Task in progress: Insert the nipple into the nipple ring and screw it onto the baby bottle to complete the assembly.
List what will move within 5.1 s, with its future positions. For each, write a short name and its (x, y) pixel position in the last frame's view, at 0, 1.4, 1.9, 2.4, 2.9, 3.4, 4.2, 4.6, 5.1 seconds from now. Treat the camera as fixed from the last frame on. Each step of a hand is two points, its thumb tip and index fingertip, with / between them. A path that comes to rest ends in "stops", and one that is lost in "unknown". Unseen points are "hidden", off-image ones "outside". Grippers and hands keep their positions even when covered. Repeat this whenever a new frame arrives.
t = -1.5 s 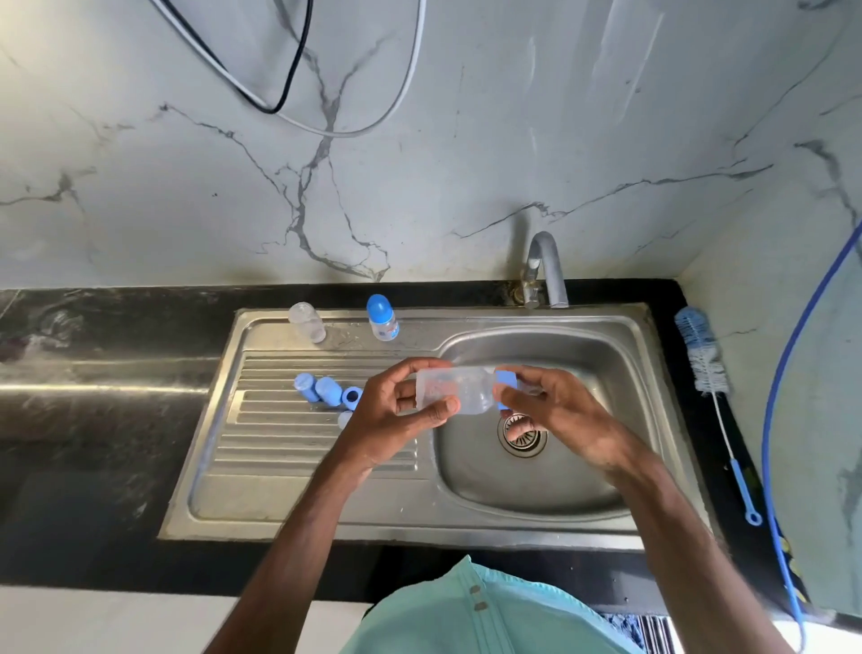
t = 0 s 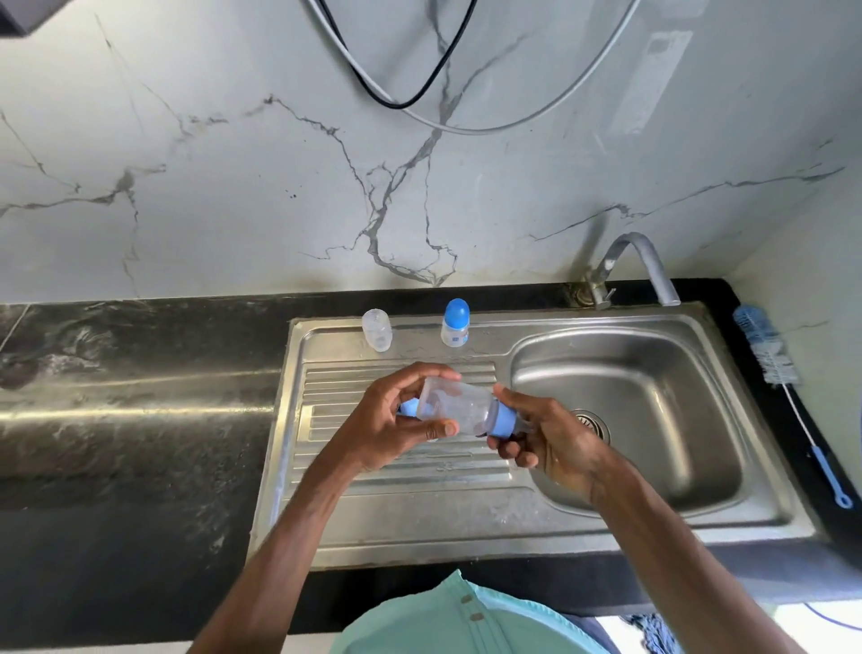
clear baby bottle: (455, 406) (357, 440) (372, 436) (399, 432) (418, 417) (415, 400) (418, 336) (411, 329) (414, 344)
blue ring with nipple: (504, 419) (364, 407) (388, 404) (427, 416) (436, 404) (431, 385) hidden hidden hidden
light blue bottle cap: hidden (405, 396) (432, 361) (452, 401) (459, 395) (451, 376) (431, 299) (407, 297) (411, 313)
left hand: (455, 425)/(453, 376) (380, 435)/(358, 415) (398, 435)/(379, 402) (422, 447)/(410, 397) (427, 434)/(413, 390) (426, 403)/(409, 371) (385, 359)/(371, 344) (371, 358)/(367, 357) (375, 376)/(374, 373)
right hand: (495, 391)/(480, 423) (400, 412)/(408, 397) (430, 371)/(431, 353) (449, 415)/(435, 389) (440, 367)/(452, 407) (438, 349)/(457, 391) (421, 316)/(433, 289) (400, 313)/(408, 296) (412, 328)/(413, 328)

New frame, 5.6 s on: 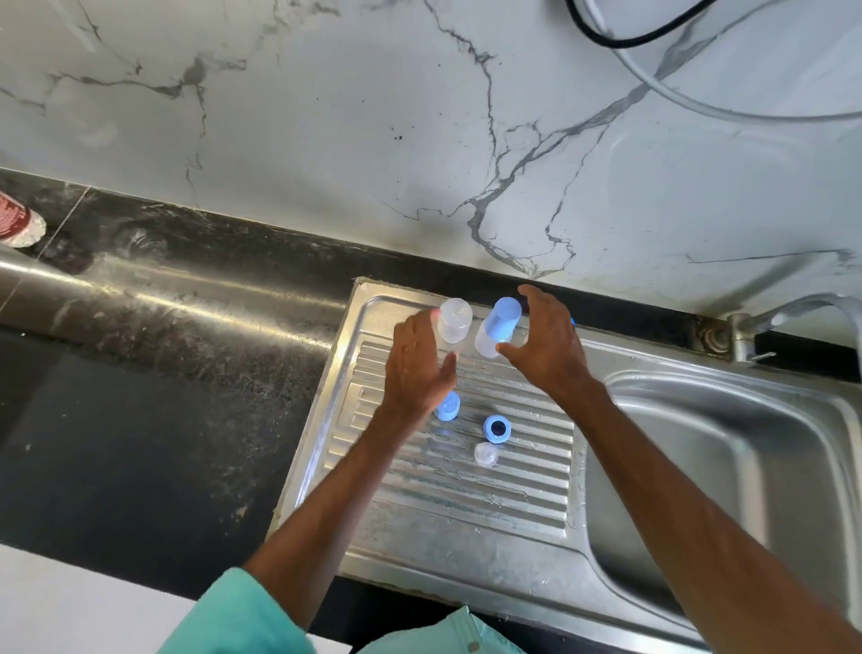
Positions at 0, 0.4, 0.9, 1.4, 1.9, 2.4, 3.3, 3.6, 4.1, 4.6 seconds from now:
blue nipple ring: (497, 429) (497, 429) (498, 418) (527, 447) (556, 476) (513, 450) (487, 451) (522, 471) (550, 504) (577, 514)
clear silicone nipple: (485, 454) (485, 454) (485, 454) (487, 455) (489, 455) (498, 455) (518, 456) (521, 489) (545, 501) (567, 496)
left hand: (459, 341)/(438, 319) (468, 340)/(440, 303) (480, 448)/(487, 422) (497, 436)/(505, 424) (482, 449)/(491, 434) (511, 470)/(519, 435) (479, 439)/(493, 432) (519, 468)/(532, 469) (540, 487)/(554, 482) (582, 506)/(583, 488)
right hand: (499, 347)/(525, 293) (540, 404)/(539, 385) (486, 421)/(504, 423) (520, 437)/(507, 429) (532, 489)/(563, 467) (493, 460)/(523, 410) (524, 468)/(513, 452) (539, 481)/(532, 484) (563, 519)/(569, 516) (589, 509)/(594, 490)

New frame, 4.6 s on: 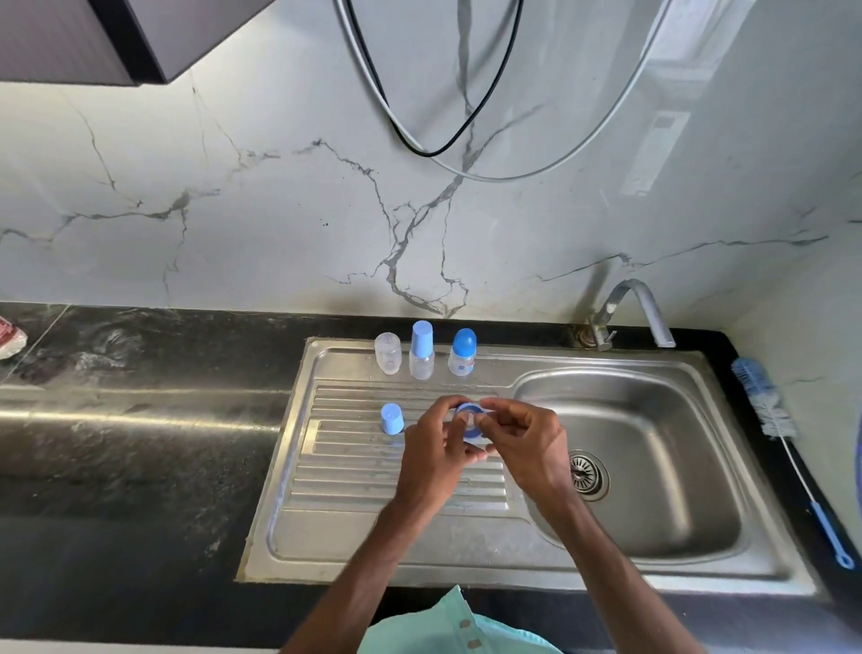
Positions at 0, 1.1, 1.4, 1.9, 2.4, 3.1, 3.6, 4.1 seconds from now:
clear baby bottle: (388, 352) (388, 352) (388, 352) (388, 352) (388, 352) (368, 346) (388, 387) (434, 392)
blue nipple ring: (470, 421) (464, 428) (447, 421) (438, 423) (442, 417) (445, 387) (427, 366) (481, 391)
clear silicone nipple: (470, 423) (464, 430) (447, 422) (435, 423) (441, 416) (446, 383) (442, 353) hidden
left hand: (469, 410)/(473, 405) (460, 417)/(469, 417) (440, 407)/(455, 419) (431, 427)/(442, 418) (430, 412)/(411, 390) (384, 338)/(368, 335) (380, 371)/(387, 376) (432, 389)/(429, 375)
right hand: (479, 417)/(481, 405) (463, 430)/(469, 421) (445, 415)/(448, 416) (441, 431)/(439, 421) (442, 408)/(443, 416) (451, 377)/(446, 386) (431, 378)/(429, 340) (479, 370)/(475, 400)

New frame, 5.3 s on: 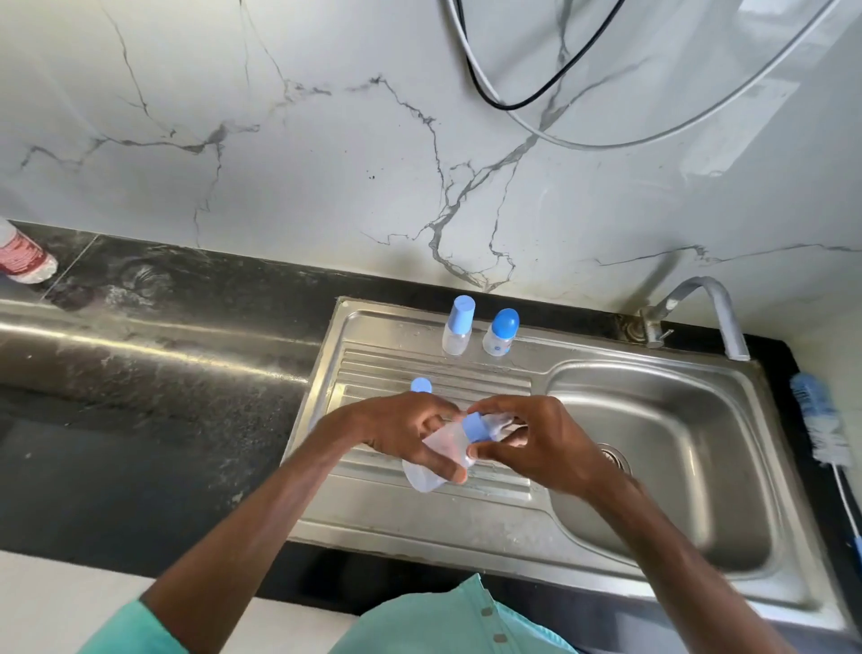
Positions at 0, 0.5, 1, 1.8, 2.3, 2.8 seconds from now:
clear baby bottle: (438, 456) (428, 437) (368, 427) (417, 418) (414, 403) (409, 331)
blue nipple ring: (475, 429) (451, 425) (385, 407) (441, 404) (429, 390) hidden
clear silicone nipple: (498, 422) (472, 424) (397, 395) hidden hidden hidden
light blue bottle cap: (422, 387) (422, 387) (421, 394) (468, 393) (449, 373) (407, 312)
left hand: (463, 472)/(469, 436) (429, 466)/(426, 423) (391, 432)/(368, 409) (441, 427)/(427, 388) (438, 413)/(413, 378) (430, 328)/(407, 324)
right hand: (474, 451)/(474, 420) (442, 432)/(450, 426) (417, 412)/(409, 392) (456, 397)/(456, 382) (435, 373)/(450, 367) (462, 366)/(461, 365)

